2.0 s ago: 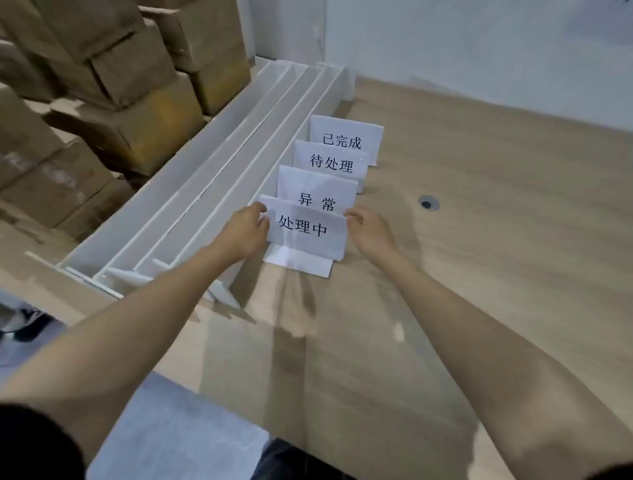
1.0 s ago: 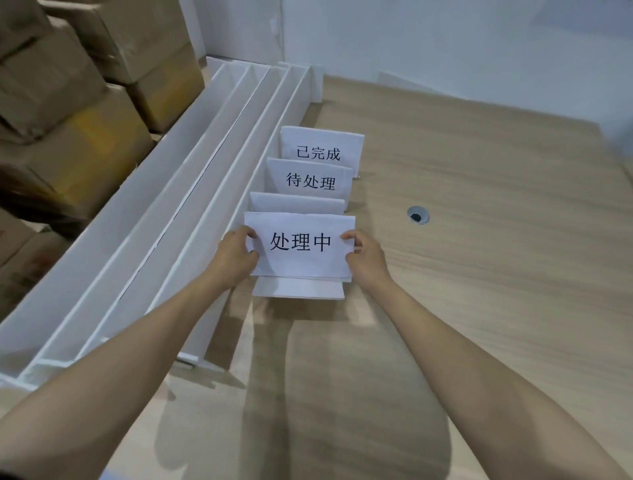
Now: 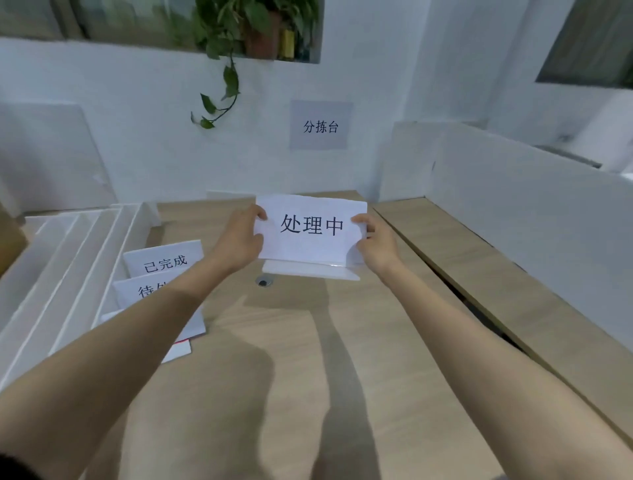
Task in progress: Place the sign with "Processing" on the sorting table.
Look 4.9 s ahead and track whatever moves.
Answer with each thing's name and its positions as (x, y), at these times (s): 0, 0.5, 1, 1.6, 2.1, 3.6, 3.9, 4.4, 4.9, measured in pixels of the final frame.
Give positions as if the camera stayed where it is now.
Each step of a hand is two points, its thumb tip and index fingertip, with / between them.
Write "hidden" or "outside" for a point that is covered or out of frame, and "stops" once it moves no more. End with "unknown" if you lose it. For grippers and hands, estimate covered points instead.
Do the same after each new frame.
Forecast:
white "处理中" (Processing) sign: (312, 231) (469, 220) (533, 194) (485, 172) (459, 170) (397, 197) stops
left hand: (254, 235)/(263, 218) (411, 221)/(416, 203) (475, 193)/(480, 172) (442, 174)/(445, 159) (425, 176)/(427, 163) (381, 200)/(378, 193) (384, 195)/(377, 192) (400, 168)/(392, 165) (424, 145)/(412, 139)
right hand: (369, 247)/(350, 221) (534, 241)/(510, 208) (589, 216)/(580, 184) (530, 185)/(520, 161) (492, 178)/(482, 162) (414, 198)/(412, 191) (418, 198)/(413, 190) (425, 173)/(421, 167) (457, 147)/(449, 143)

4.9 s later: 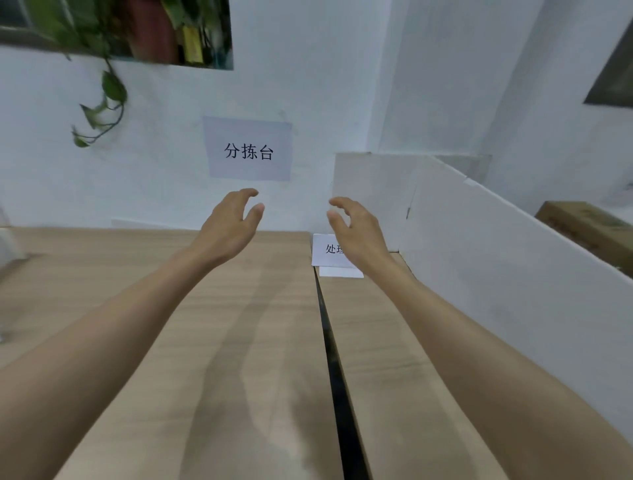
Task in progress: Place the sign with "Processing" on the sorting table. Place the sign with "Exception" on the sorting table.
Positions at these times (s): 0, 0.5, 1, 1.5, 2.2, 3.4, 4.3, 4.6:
left hand: (260, 202)/(256, 189) (95, 256)/(96, 219) unknown
right hand: (332, 210)/(330, 199) (241, 258)/(235, 229) outside unknown

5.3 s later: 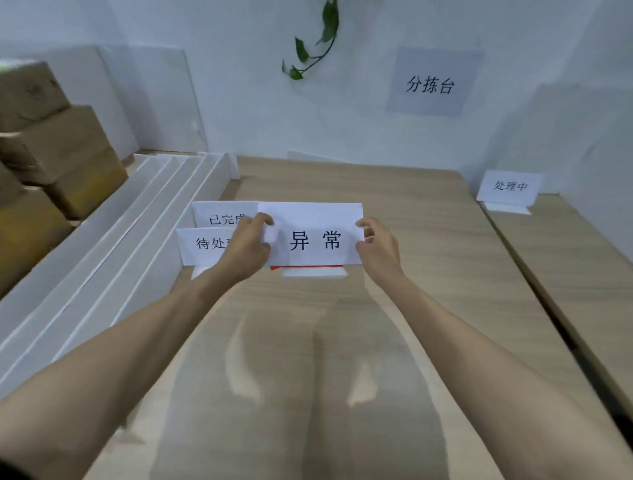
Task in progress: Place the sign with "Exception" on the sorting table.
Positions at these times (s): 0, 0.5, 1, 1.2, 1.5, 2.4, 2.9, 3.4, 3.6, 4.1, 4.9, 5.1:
white "异常" (Exception) sign: (313, 237) (443, 223) (444, 190) (434, 182) (429, 170) (415, 182) stops
left hand: (261, 242)/(270, 223) (387, 222)/(395, 204) (397, 186)/(406, 174) (393, 177)/(400, 166) (394, 166)/(400, 157) (396, 182)/(395, 174) (389, 173)/(384, 164) (398, 139)/(393, 134) (402, 132)/(398, 128) (408, 105)/(404, 99) (358, 164)/(348, 147) (321, 189)/(310, 168)
right hand: (365, 247)/(355, 226) (505, 238)/(496, 215) (497, 202)/(489, 182) (477, 192)/(472, 175) (465, 176)/(461, 161) (441, 188)/(438, 181) (439, 180)/(440, 172) (452, 147)/(447, 144) (457, 137)/(449, 138) (475, 120)/(463, 120) (508, 172)/(478, 172) (493, 186)/(461, 185)

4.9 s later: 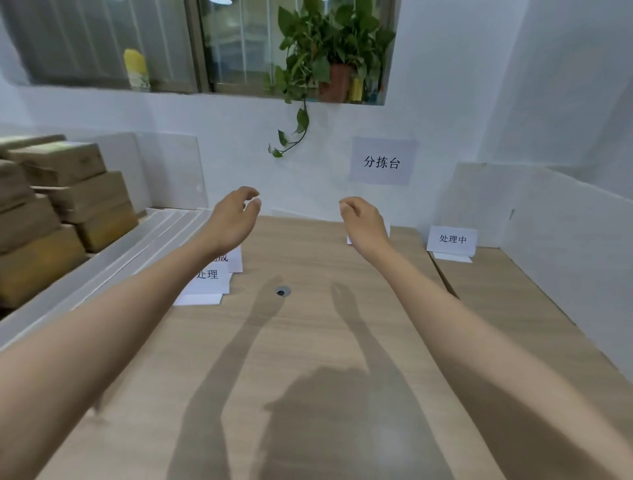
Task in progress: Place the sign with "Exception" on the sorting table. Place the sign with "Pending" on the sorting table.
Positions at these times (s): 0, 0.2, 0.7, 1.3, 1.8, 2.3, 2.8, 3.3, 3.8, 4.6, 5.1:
white "待处理" (Pending) sign: (207, 280) (207, 280) (207, 280) (207, 280) (207, 280) (207, 280) (202, 281) (206, 271) (221, 250) (282, 214) (299, 221)
left hand: (256, 198)/(258, 191) (228, 207)/(229, 199) (147, 212)/(153, 204) (120, 210)/(127, 207) (150, 244)/(156, 243) (171, 274)/(173, 275) (174, 277)/(174, 279) (175, 265)/(178, 263) (183, 248)/(191, 237) (257, 211)/(260, 201) (278, 219)/(281, 213)
right hand: (345, 205)/(335, 207) (326, 210)/(315, 211) (258, 211)/(249, 212) (198, 211)/(194, 213) (207, 244)/(205, 247) (222, 271)/(221, 271) (224, 278)/(223, 276) (232, 270)/(230, 264) (248, 251)/(246, 240) (307, 216)/(304, 206) (317, 226)/(319, 218)

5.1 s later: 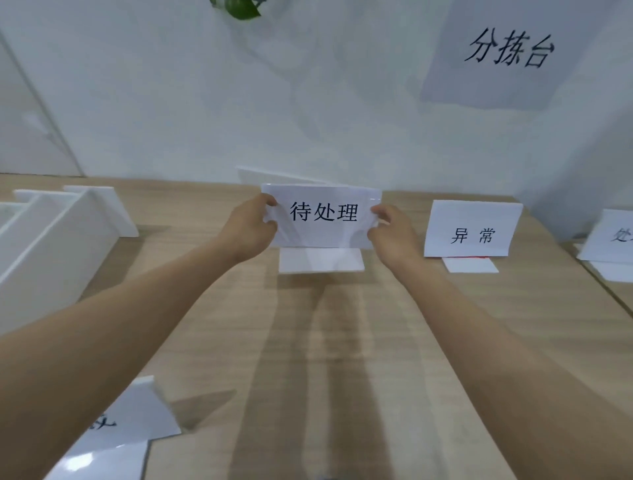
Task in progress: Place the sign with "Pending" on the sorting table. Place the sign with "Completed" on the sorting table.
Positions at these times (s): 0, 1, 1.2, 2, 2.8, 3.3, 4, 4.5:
white "已完成" (Completed) sign: (124, 420) (124, 420) (124, 420) (124, 420) (124, 420) (124, 420) (83, 411) (83, 423)
left hand: (268, 219)/(272, 198) (260, 205)/(263, 188) (255, 166)/(255, 152) unknown
right hand: (376, 232)/(372, 207) (380, 216)/(377, 199) (380, 193)/(377, 179) unknown

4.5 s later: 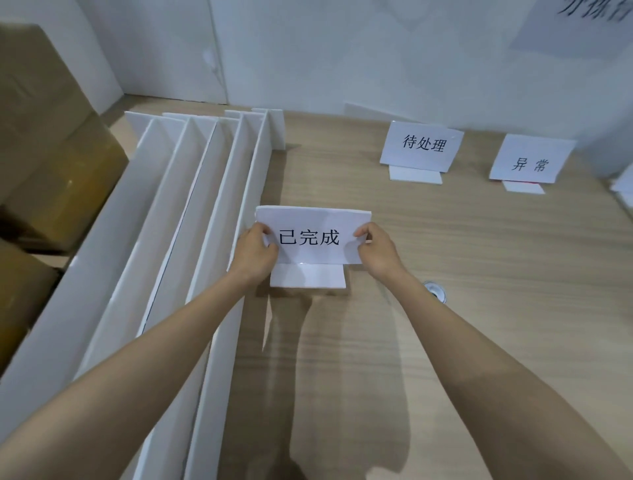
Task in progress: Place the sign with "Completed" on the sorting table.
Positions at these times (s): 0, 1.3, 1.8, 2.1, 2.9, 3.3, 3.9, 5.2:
white "已完成" (Completed) sign: (312, 238) (342, 168) (326, 139) (323, 145) stops
left hand: (269, 242)/(269, 231) (276, 178)/(277, 141) (292, 144)/(285, 120) (296, 152)/(289, 135) (295, 149)/(289, 138) (293, 140)/(290, 130) (267, 125)/(260, 105) outside
right hand: (368, 248)/(354, 236) (426, 182)/(410, 154) (374, 156)/(373, 137) (362, 158)/(360, 142) (355, 162)/(357, 148) (358, 148)/(356, 142) (363, 132)/(352, 130) outside

